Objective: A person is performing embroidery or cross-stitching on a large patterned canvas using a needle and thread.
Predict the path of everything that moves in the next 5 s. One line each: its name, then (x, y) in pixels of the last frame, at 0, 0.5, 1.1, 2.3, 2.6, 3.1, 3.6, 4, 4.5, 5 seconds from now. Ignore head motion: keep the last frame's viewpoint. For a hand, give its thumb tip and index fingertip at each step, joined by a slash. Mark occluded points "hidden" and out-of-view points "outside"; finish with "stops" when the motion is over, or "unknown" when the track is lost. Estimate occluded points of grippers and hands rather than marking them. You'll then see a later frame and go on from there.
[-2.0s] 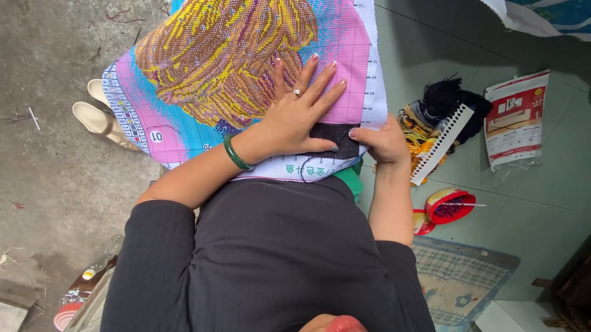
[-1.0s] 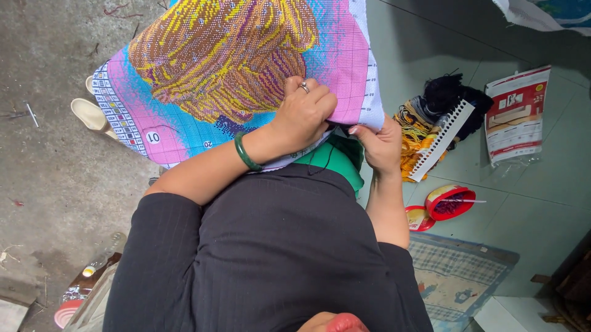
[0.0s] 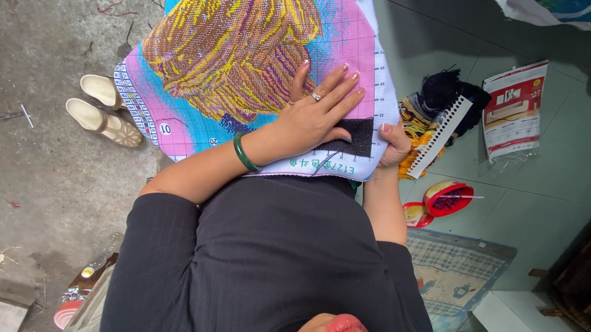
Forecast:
patterned cross-stitch canvas: (259, 83) (260, 80) (252, 82) (245, 80) stops
needle with black thread: hidden hidden hidden (587, 228) (418, 144) (456, 142) (433, 138) (417, 136) (355, 122) (356, 123)
left hand: (355, 136)/(361, 92) (336, 131)/(342, 90) (322, 105)/(335, 93) (342, 111)/(347, 101) (346, 109)/(352, 105) (348, 109)/(350, 106) (343, 102)/(347, 108) (351, 110)/(348, 109) (353, 114)/(351, 111) (354, 116)/(353, 114)
right hand: (381, 127)/(376, 92) (382, 123)/(388, 89) (377, 113)/(375, 105) outside/(572, 241) (421, 140)/(420, 145) (460, 140)/(468, 138) unknown

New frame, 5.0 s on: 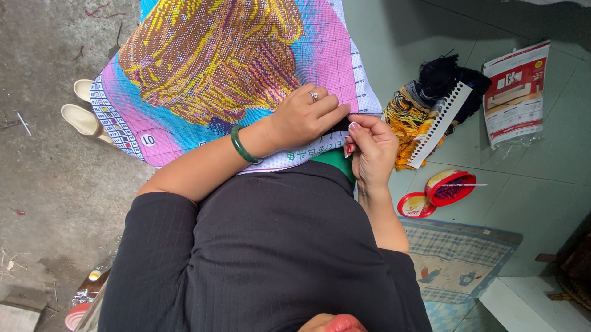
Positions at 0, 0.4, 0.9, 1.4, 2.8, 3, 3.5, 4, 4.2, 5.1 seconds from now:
needle with black thread: (350, 118) (351, 119) (351, 116) (352, 116) hidden (411, 140) (354, 116) stops

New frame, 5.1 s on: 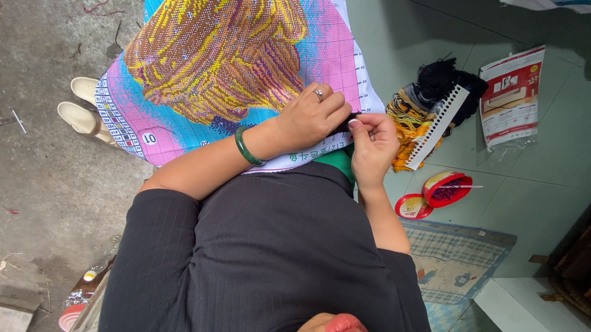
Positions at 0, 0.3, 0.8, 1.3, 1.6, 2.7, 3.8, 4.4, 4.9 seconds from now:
needle with black thread: (353, 117) (354, 114) (466, 179) (398, 142) (358, 121) (354, 121) (389, 110) (462, 148) hidden
left hand: (347, 110)/(346, 107) (342, 110)/(341, 107) (346, 108)/(341, 110) (347, 109)/(351, 99) (345, 110)/(345, 106) (351, 116)/(344, 115) (338, 114)/(339, 112) (335, 106)/(339, 112) (343, 109)/(348, 104)
right hand: (355, 117)/(363, 114) (356, 111)/(379, 94) (557, 209)/(540, 187) (587, 206)/(578, 205) (363, 126)/(362, 117) (356, 124)/(357, 117) (392, 105)/(386, 113) (544, 177)/(528, 173) (523, 214)/(574, 208)

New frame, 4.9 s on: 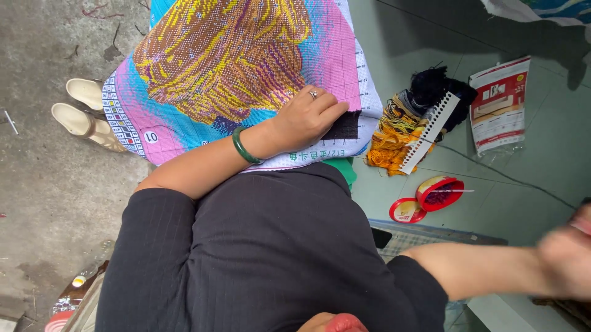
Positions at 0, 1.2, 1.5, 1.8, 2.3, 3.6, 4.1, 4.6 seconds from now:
left hand: (338, 112)/(343, 107) (346, 118)/(340, 117) (344, 112)/(341, 111) (343, 110)/(341, 108) (342, 109)/(339, 109) (343, 110)/(337, 108) (341, 114)/(334, 114) (344, 118)/(334, 119)
right hand: (510, 215)/(557, 209) (353, 123)/(354, 118) stops

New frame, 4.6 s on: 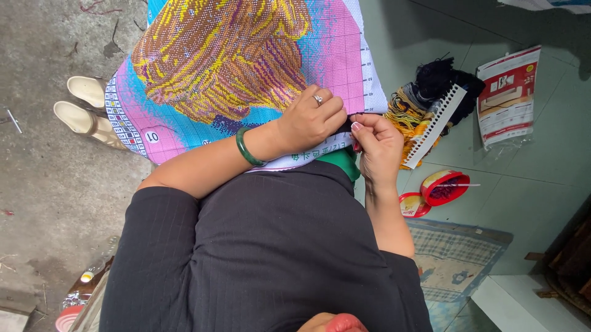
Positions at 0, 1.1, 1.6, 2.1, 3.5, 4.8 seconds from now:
patterned cross-stitch canvas: (243, 79) (242, 80) (241, 82) (240, 81) (251, 78) (227, 79)
needle with black thread: (351, 120) (355, 115) (457, 185) (530, 176) hidden (381, 105)
left hand: (347, 115)/(337, 116) (346, 109)/(340, 110) (341, 111)/(338, 92) (327, 93)/(328, 102) (335, 126)/(336, 96) (335, 110)/(331, 103)
right hand: (356, 122)/(356, 115) (356, 113)/(371, 113) (542, 226)/(518, 219) (517, 155)/(543, 143) (350, 142)/(348, 103) (383, 104)/(400, 88)

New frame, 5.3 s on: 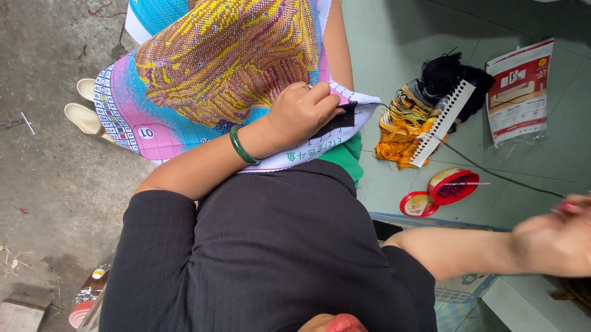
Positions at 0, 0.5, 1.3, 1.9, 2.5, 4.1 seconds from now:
patterned cross-stitch canvas: (229, 80) (228, 82) (226, 82) (228, 82) (229, 82) (243, 79)
needle with black thread: (561, 205) (567, 179) (344, 120) (345, 121) (345, 120) (578, 203)
left hand: (343, 106)/(328, 104) (338, 108)/(332, 108) (336, 112)/(332, 113) (339, 116)/(335, 115) (337, 113)/(335, 112) (345, 113)/(339, 109)
right hand: (590, 205)/(576, 206) (573, 158)/(577, 154) (347, 126)/(346, 117) (349, 128)/(346, 120) (347, 122)/(348, 117) (504, 214)/(567, 178)

